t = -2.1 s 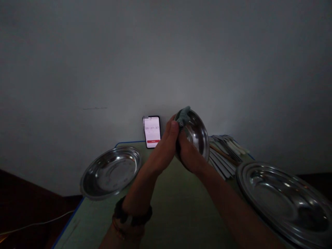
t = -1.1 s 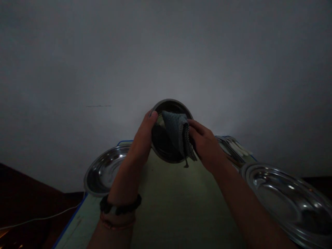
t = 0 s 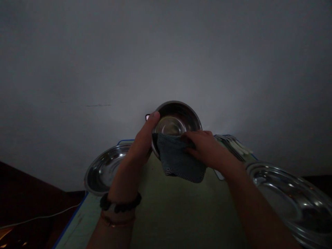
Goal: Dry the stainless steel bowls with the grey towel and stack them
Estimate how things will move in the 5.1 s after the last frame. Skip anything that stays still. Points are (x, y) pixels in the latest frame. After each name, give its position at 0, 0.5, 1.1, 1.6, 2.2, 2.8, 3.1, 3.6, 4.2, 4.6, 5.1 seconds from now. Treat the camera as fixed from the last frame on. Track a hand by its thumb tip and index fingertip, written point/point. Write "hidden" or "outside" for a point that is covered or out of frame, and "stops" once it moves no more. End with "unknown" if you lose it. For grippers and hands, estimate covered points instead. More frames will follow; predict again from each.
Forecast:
stainless steel bowl: (176, 131) (179, 136) (181, 142) (175, 131) (181, 130) (177, 129) (180, 131) (183, 137) (185, 143) (181, 140) (165, 126)
grey towel: (179, 158) (181, 163) (187, 154) (178, 136) (176, 133) (183, 134) (174, 139) (171, 137) (185, 133) (168, 146) (174, 147)
right hand: (188, 148)/(180, 140) (179, 150)/(178, 144) (185, 130)/(188, 133) (165, 150)/(167, 130) (167, 141)/(176, 136) (181, 142)/(179, 139) (170, 151)/(172, 144) (160, 150)/(156, 141) (173, 139)/(173, 125) (167, 146)/(154, 133) (173, 160)/(162, 150)

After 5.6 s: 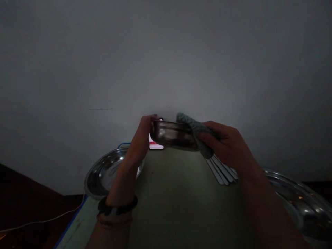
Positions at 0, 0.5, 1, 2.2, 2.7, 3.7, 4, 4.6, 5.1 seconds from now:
stainless steel bowl: (175, 135) (180, 166) (178, 142) (177, 161) (178, 159) (174, 162) (171, 137) (178, 162) (187, 176)
grey towel: (197, 133) (194, 147) (212, 133) (195, 139) (199, 137) (189, 140) (204, 129) (193, 139) (189, 145)
left hand: (146, 115)/(158, 123) (181, 137)/(172, 152) (154, 122)/(154, 134) (169, 132)/(168, 145) (166, 132)/(166, 143) (170, 135)/(167, 147) (141, 118)/(146, 130) (171, 138)/(172, 149) (188, 144)/(187, 158)
right hand: (197, 133)/(190, 134) (186, 140)/(189, 151) (205, 121)/(194, 128) (188, 130)/(186, 141) (192, 128)/(190, 138) (183, 132)/(188, 144) (205, 119)/(194, 124) (187, 132)/(191, 143) (184, 139)/(186, 148)

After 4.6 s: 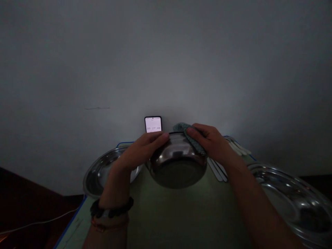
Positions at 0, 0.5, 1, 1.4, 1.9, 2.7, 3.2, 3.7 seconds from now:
stainless steel bowl: (177, 160) (186, 173) (179, 166) (179, 164) (177, 147) (168, 139) (155, 126) (175, 124)
grey towel: (191, 137) (186, 142) (188, 136) (188, 137) (210, 117) (185, 125) (176, 127) (180, 120)
left hand: (169, 136)/(170, 147) (187, 142)/(186, 155) (178, 137)/(174, 148) (178, 137)/(176, 148) (161, 124)/(163, 136) (147, 116)/(150, 130) (131, 122)/(141, 115) (164, 114)/(177, 122)
right hand: (185, 130)/(189, 141) (183, 137)/(185, 146) (184, 129)/(188, 140) (186, 128)/(188, 138) (224, 107)/(212, 116) (186, 126)/(182, 111) (179, 135)/(184, 111) (175, 135)/(178, 111)

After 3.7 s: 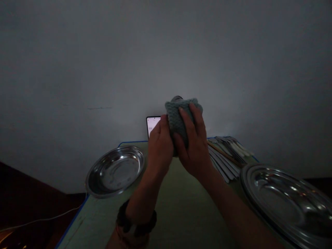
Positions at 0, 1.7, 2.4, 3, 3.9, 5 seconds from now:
stainless steel bowl: (176, 124) (174, 130) (168, 147) (154, 127) (186, 125) (208, 165)
grey towel: (183, 120) (197, 118) (184, 128) (195, 139) (181, 184) (181, 184)
left hand: (165, 115)/(178, 122) (149, 111)/(159, 126) (158, 119)/(162, 135) (131, 106)/(136, 127) (178, 130)/(169, 109) (196, 149)/(197, 148)
right hand: (177, 136)/(179, 112) (200, 119)/(198, 111) (182, 134)/(177, 120) (191, 136)/(193, 142) (208, 131)/(203, 120) (289, 191)/(280, 186)

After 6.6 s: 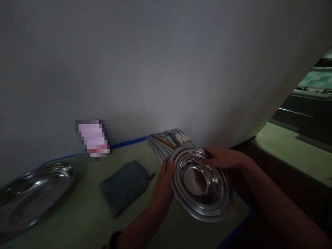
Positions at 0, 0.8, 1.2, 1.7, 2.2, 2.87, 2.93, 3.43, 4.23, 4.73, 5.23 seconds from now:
grey towel: (125, 186) (125, 186) (125, 186) (125, 186) (136, 194) (121, 176) (121, 177) (135, 179) (134, 164) (134, 163) (128, 163)
stainless steel bowl: (30, 199) (30, 199) (30, 199) (22, 204) (68, 190) (102, 204) (103, 204) (111, 202) (110, 183) (112, 174) (111, 176)
stack of stainless steel bowls: (201, 181) (196, 174) stops
left hand: (173, 159)/(175, 155) (143, 185)/(148, 169) (57, 207)/(60, 205) (55, 205)/(53, 205) (75, 216)/(85, 207) (96, 239)/(108, 213) (89, 221)/(100, 202) (84, 200)/(86, 184) (92, 205)/(89, 181) (94, 191)/(79, 173) (88, 192)/(92, 177)

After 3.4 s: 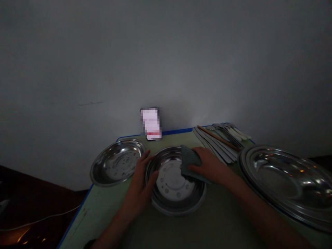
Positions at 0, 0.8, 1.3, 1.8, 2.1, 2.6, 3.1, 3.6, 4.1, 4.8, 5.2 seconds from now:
grey towel: (192, 165) (192, 150) (195, 149) (199, 148) (195, 152) (175, 124) (181, 102) (184, 114) (185, 115) (185, 121) (190, 123)
stainless steel bowl: (175, 180) (172, 162) (175, 155) (177, 156) (172, 151) (172, 152) (164, 130) (158, 104) (165, 139) (158, 101) (165, 136)
left hand: (156, 171)/(154, 158) (161, 177)/(155, 156) (163, 166)/(152, 148) (157, 165)/(157, 153) (164, 162)/(160, 155) (160, 139)/(163, 134) (159, 112)/(164, 99) (137, 107)/(127, 93) (154, 116)/(155, 122) (133, 94)/(137, 92) (153, 117)/(159, 109)
right hand: (191, 166)/(188, 154) (188, 150)/(194, 146) (192, 145)/(191, 143) (199, 149)/(192, 138) (191, 147)/(188, 152) (184, 128)/(173, 124) (181, 108)/(182, 105) (177, 113)/(178, 119) (181, 121)/(183, 116) (176, 111)/(178, 114) (183, 122)/(183, 124)

